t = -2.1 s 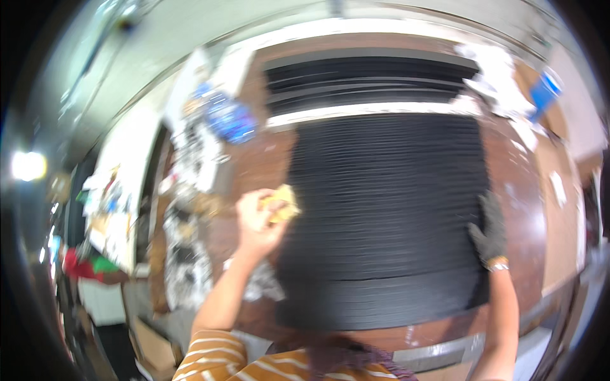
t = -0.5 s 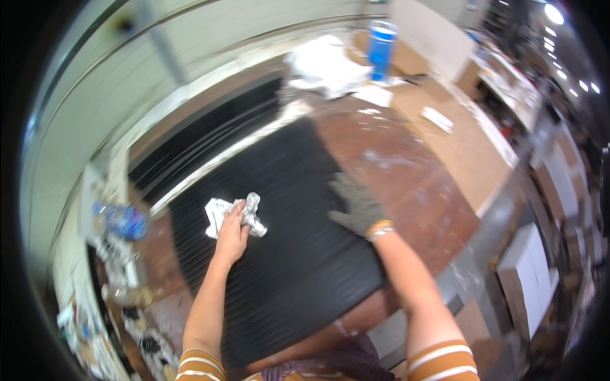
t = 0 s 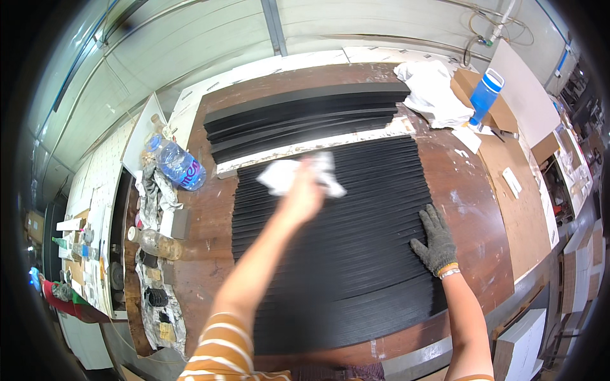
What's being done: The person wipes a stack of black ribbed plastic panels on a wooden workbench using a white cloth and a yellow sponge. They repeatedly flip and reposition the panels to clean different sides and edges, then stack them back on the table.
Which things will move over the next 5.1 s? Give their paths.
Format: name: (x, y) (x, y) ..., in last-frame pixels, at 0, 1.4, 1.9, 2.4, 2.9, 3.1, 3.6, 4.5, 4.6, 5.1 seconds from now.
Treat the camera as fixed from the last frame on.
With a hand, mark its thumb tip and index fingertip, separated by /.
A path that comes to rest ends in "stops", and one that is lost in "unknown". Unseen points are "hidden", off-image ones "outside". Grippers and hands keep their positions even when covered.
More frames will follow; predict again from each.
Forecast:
stained white cloth: (300, 177) (204, 227) stops
set of black ribbed panels: (335, 243) (345, 251) (358, 268) (383, 270) (358, 260) (344, 260) (342, 250) (350, 244) (351, 244) (346, 240)
left hand: (314, 187)/(313, 164) (283, 180)/(273, 173) (279, 224)/(263, 222) (321, 337)/(310, 339) (389, 346)/(399, 354) (396, 335)/(410, 339) (391, 325)/(397, 328) (281, 191)/(273, 181) (280, 188)/(272, 178) (266, 183)/(257, 169)
right hand: (415, 243)/(424, 212) (347, 348)/(358, 339) (415, 301)/(433, 305) (448, 237)/(467, 239) (344, 194)/(365, 178) (311, 200)/(329, 177) (327, 221)/(333, 181) (411, 163)/(414, 151) (409, 161)/(412, 150) (409, 145)/(419, 132)

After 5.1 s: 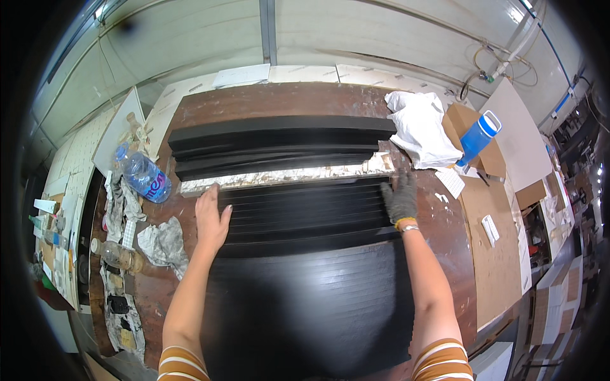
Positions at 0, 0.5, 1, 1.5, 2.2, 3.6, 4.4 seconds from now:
set of black ribbed panels: (307, 274) (306, 281) (305, 287) (305, 283) (307, 283) (307, 286) (303, 288)
left hand: (228, 210)/(221, 194) (224, 270)/(219, 260) (209, 244)/(197, 241) (208, 244)/(200, 242) (238, 226)/(230, 211) (235, 287)/(219, 253) (264, 362)/(251, 328)
right hand: (386, 185)/(400, 172) (398, 241)/(403, 236) (394, 223)/(403, 212) (395, 225)/(406, 208) (375, 209)/(382, 197) (395, 247)/(410, 220) (368, 340)/(383, 308)

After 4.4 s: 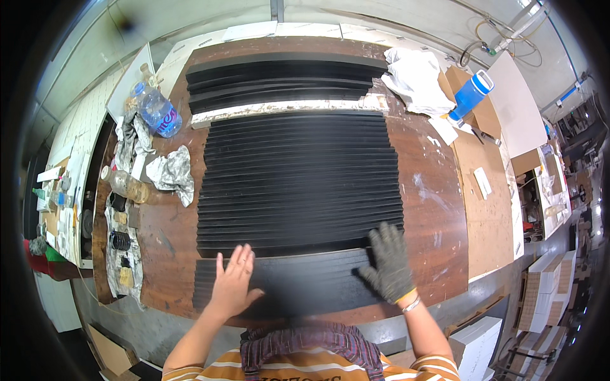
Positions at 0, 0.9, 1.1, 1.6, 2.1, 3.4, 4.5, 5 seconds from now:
yellow sponge: (126, 277) (126, 277) (126, 277) (126, 277) (126, 277) (125, 278) (216, 294) (191, 291)
set of black ribbed panels: (299, 210) (294, 221) (286, 227) (288, 221) (296, 209) (277, 224) stops
left hand: (257, 288)/(247, 247) (262, 305)/(249, 274) (197, 279)/(184, 261) (186, 272)/(197, 262) (188, 189)/(199, 189) (141, 283)/(128, 279) (189, 244)/(191, 233) (215, 310)/(211, 292)
right hand: (361, 264)/(375, 229) (353, 302)/(362, 268) (383, 271)/(401, 240) (398, 254)/(411, 230) (398, 168)/(401, 161) (370, 224)/(382, 204) (229, 301)/(234, 289) (215, 301)/(213, 283)

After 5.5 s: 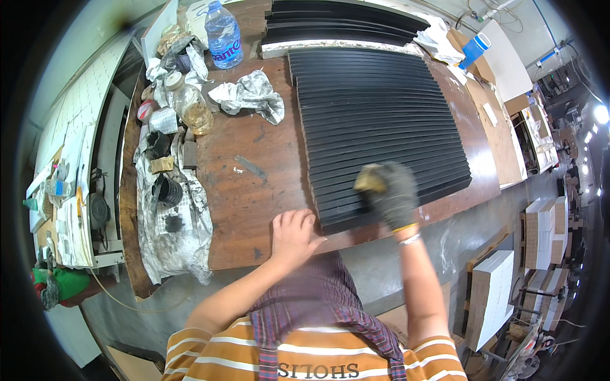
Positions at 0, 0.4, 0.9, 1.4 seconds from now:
yellow sponge: (369, 178) (375, 198) (354, 214) (475, 179)
left hand: (322, 240)/(314, 216) (322, 238)/(312, 217) (319, 237)/(310, 216) (311, 238)/(302, 219)
right hand: (366, 192)/(371, 170) (368, 213)/(372, 191) (357, 231)/(358, 210) (468, 179)/(474, 171)

